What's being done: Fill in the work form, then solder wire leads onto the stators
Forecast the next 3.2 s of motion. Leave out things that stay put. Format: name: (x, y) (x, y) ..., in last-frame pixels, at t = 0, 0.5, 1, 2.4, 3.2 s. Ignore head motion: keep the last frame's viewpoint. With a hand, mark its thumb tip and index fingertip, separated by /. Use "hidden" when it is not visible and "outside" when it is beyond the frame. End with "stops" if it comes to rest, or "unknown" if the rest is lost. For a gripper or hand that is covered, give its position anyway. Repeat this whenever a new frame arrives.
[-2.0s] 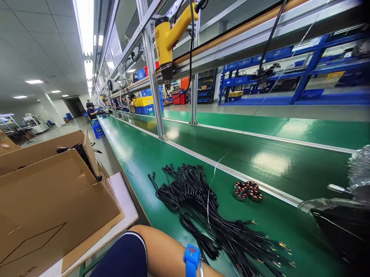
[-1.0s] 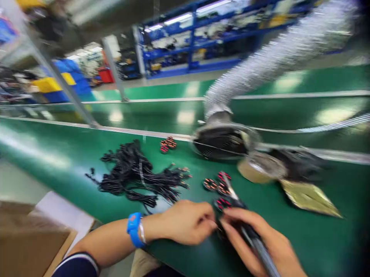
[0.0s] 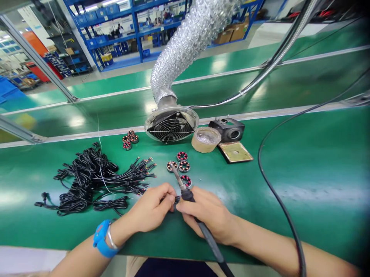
soldering iron: (201, 223) (208, 215) (205, 218) (201, 207) (214, 205)
black cable with wire leads: (116, 205) (116, 206) (115, 206) (111, 206) (108, 207)
round stator with red windings: hidden (187, 208) (184, 208) hidden (192, 198)
left hand: (174, 196)/(174, 203) (177, 201)/(175, 210) (181, 203)/(176, 209) (179, 196)/(173, 201) (177, 194)/(173, 201)
right hand: (186, 209)/(178, 210) (189, 200)/(182, 198) (187, 201)/(180, 200) (187, 194)/(180, 193) (196, 192)/(188, 189)

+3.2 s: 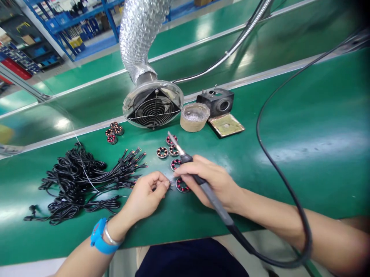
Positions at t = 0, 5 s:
black cable with wire leads: (108, 205) (135, 224)

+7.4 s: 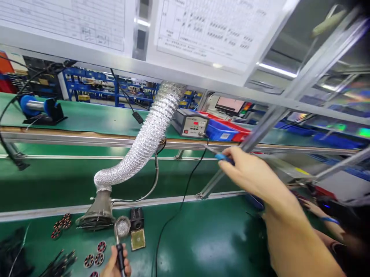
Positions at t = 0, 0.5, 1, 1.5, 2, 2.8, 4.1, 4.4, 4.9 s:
soldering iron: (121, 258) (126, 253) (132, 248) outside outside outside outside outside outside

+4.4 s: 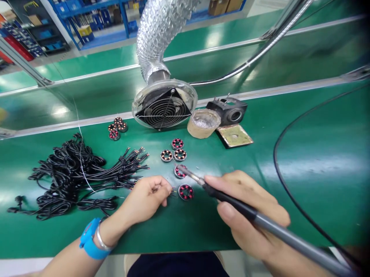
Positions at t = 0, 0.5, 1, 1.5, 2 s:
soldering iron: (249, 213) (256, 206) (254, 205) (253, 204) (249, 208)
right hand: (222, 202)/(212, 178) (216, 196)/(210, 192) (213, 194)/(209, 191) (213, 194)/(210, 190) (210, 197)/(206, 193)

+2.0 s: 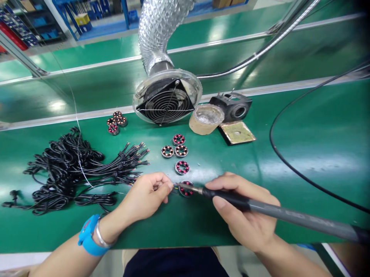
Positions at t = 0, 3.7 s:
black cable with wire leads: (100, 200) (131, 211)

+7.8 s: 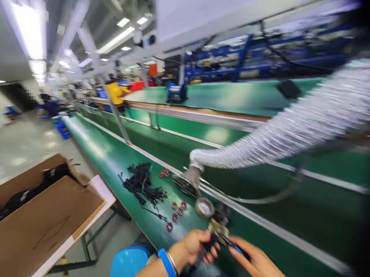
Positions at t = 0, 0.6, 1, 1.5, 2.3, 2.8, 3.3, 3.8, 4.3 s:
blue-handled pliers: (234, 247) (240, 245) (236, 246) (238, 247) (240, 251) (240, 252) (243, 249) (239, 254) (254, 245)
left hand: (211, 231)/(215, 247) (216, 231)/(214, 238) (214, 227)/(216, 243) (215, 229)/(215, 243) (218, 235)/(217, 246) (216, 231)/(218, 249) (215, 234)/(216, 252) (217, 235)/(215, 249) (210, 235)/(209, 251)
right hand: (227, 245)/(222, 243) (236, 248)/(230, 239) (234, 248)/(227, 240) (236, 250)/(228, 241) (236, 251)/(229, 244) (237, 254)/(230, 246) (239, 248)/(233, 244) (235, 254)/(228, 249) (248, 244)/(245, 249)

